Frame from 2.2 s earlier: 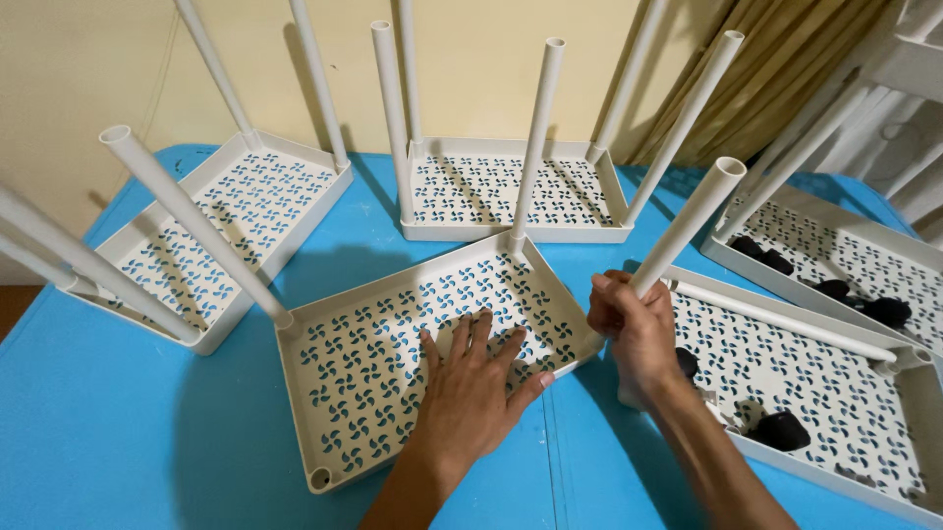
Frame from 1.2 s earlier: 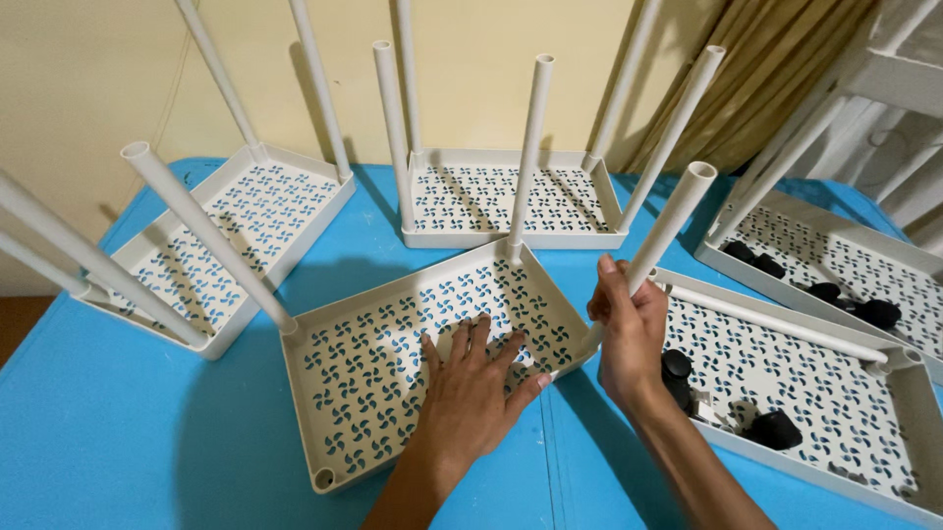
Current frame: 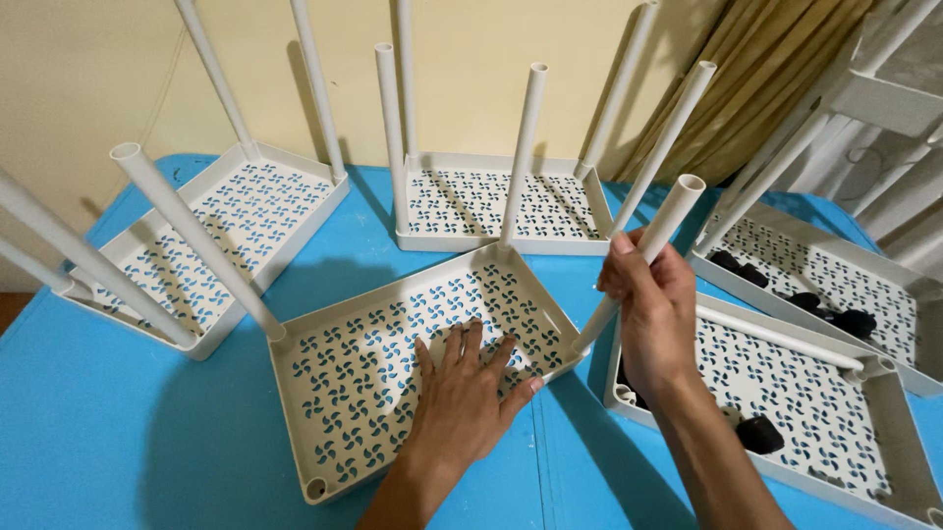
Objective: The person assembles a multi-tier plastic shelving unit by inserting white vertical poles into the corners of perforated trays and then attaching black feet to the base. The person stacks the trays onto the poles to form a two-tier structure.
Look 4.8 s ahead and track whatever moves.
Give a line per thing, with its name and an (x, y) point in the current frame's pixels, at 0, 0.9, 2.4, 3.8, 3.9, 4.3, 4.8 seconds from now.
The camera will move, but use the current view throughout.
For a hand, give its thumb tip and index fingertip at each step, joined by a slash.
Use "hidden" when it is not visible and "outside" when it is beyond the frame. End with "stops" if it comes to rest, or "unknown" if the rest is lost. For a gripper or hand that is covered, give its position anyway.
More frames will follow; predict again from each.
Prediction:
right hand: (620, 231)/(615, 258) (636, 252)/(665, 274) (623, 254)/(646, 277) (621, 256)/(651, 281) (620, 259)/(644, 279) (617, 245)/(611, 252) (615, 224)/(617, 283)

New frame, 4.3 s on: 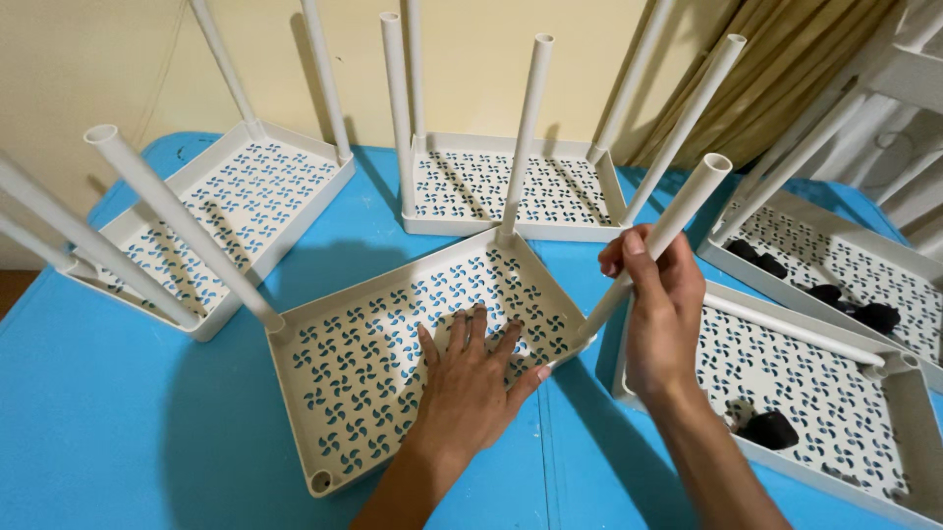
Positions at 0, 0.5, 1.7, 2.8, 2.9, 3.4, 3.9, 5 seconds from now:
right hand: (633, 242)/(625, 249) (630, 219)/(630, 280) (638, 240)/(621, 245) (622, 249)/(650, 273) (623, 254)/(652, 274) (612, 233)/(626, 266) (620, 212)/(617, 267) (608, 230)/(631, 259)

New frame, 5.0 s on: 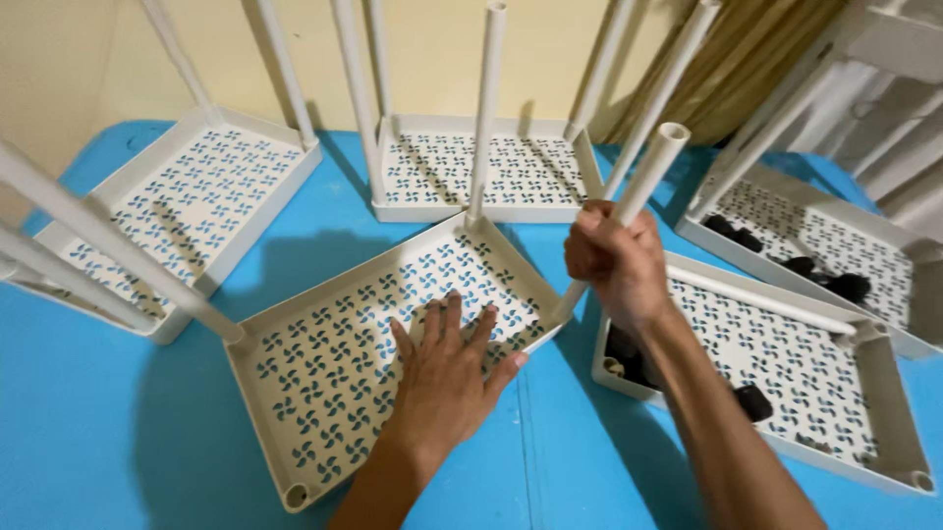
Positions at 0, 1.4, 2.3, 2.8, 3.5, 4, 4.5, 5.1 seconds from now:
white perforated tray: (387, 355) (395, 360) (391, 362) (380, 360) (384, 361) (384, 354) (389, 346) (402, 341)
white plastic pole: (617, 227) (604, 257) stops
white plastic pole: (751, 297) (796, 320) (200, 458) outside (118, 453) (184, 456) (142, 468) (175, 433)
left hand: (520, 354)/(488, 311) (530, 363)/(494, 319) (96, 382)/(187, 381) outside/(105, 382) (154, 460)/(228, 469) (188, 461)/(253, 479) (222, 486)/(245, 438) (236, 407)/(268, 448)
right hand: (586, 216)/(610, 246) (708, 308)/(708, 287) (389, 462)/(389, 366) (377, 472)/(366, 434) (384, 461)/(375, 432) (380, 456)/(381, 432) (380, 454)/(384, 431) (382, 448)/(389, 429)

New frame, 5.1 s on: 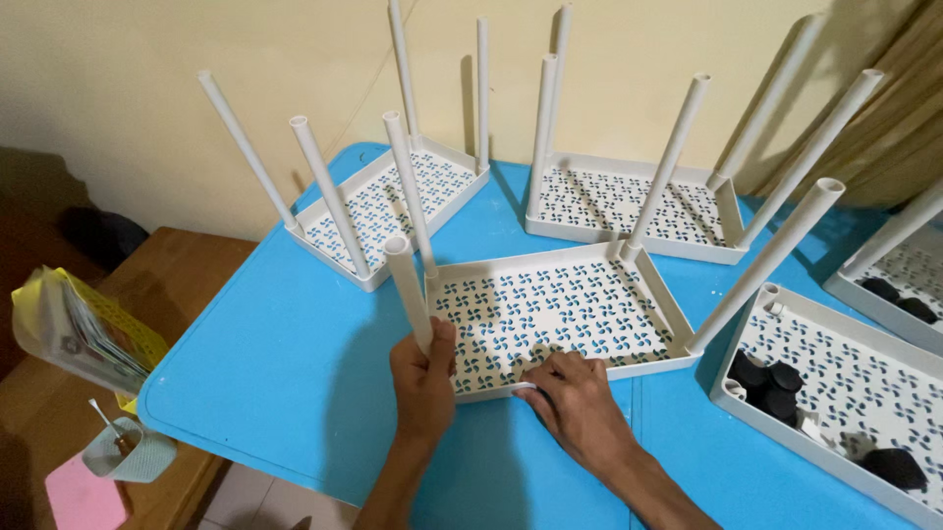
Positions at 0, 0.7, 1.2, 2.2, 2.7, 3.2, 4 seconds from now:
white perforated tray: (554, 318) (551, 315) (559, 314) (578, 301) stops
white plastic pole: (420, 321) (422, 316) (421, 310) (437, 265) (437, 260) stops
left hand: (444, 324)/(453, 361) (450, 331)/(455, 344) (459, 309)/(449, 348) (463, 260)/(460, 305) (461, 268)/(448, 306) (470, 262)/(461, 262) (471, 260)/(450, 295)
right hand: (524, 396)/(530, 385) (523, 392)/(530, 382) (526, 388)/(546, 368) (536, 360)/(549, 352) stops

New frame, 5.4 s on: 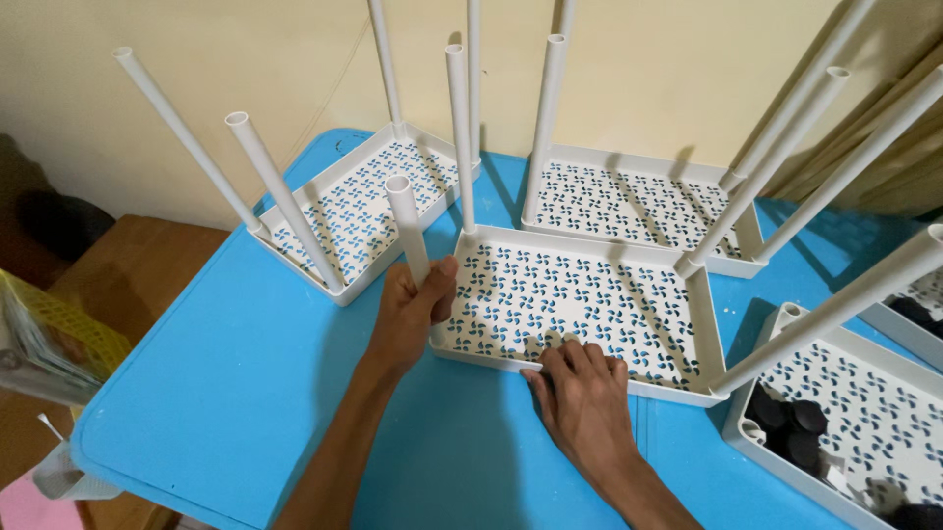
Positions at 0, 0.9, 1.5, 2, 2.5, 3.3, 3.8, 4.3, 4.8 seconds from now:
left hand: (447, 261)/(433, 312) (455, 253)/(457, 308) (463, 268)/(460, 286) (452, 250)/(459, 303) (460, 268)/(432, 309) (447, 245)/(452, 303) (457, 258)/(443, 302) (471, 253)/(454, 284) (457, 241)/(451, 295)

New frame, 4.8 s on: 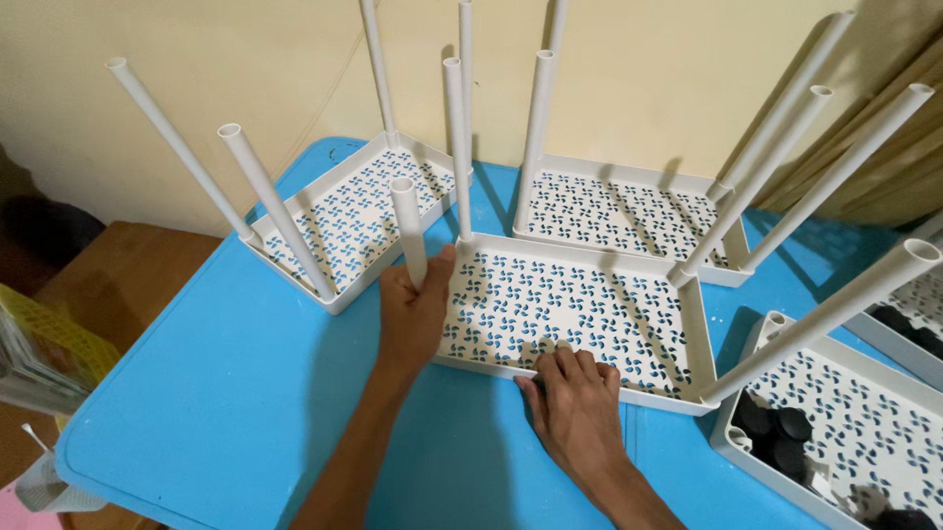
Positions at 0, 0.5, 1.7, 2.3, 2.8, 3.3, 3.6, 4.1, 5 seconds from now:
white perforated tray: (567, 317) (570, 319) (573, 316) (570, 318) (571, 319) (577, 315) (578, 315) (588, 321) (513, 320)
white plastic pole: (417, 271) (424, 285) (415, 279) (422, 272) (442, 282) (486, 274) (529, 309) stops
left hand: (448, 251)/(442, 305) (441, 281)/(433, 285) (462, 271)/(447, 295) (446, 259)/(441, 312) (446, 279)/(430, 316) (445, 314)/(418, 308) (476, 353)/(464, 361) (566, 385)/(563, 361) (518, 386)/(507, 360)
right hand: (522, 381)/(540, 378) (523, 380)/(540, 376) (524, 378)/(542, 376) (522, 381)/(538, 379) (525, 383)/(541, 375) (532, 382)/(538, 370) (535, 385)/(540, 370) (625, 450)/(635, 409) (909, 513)/(894, 500)

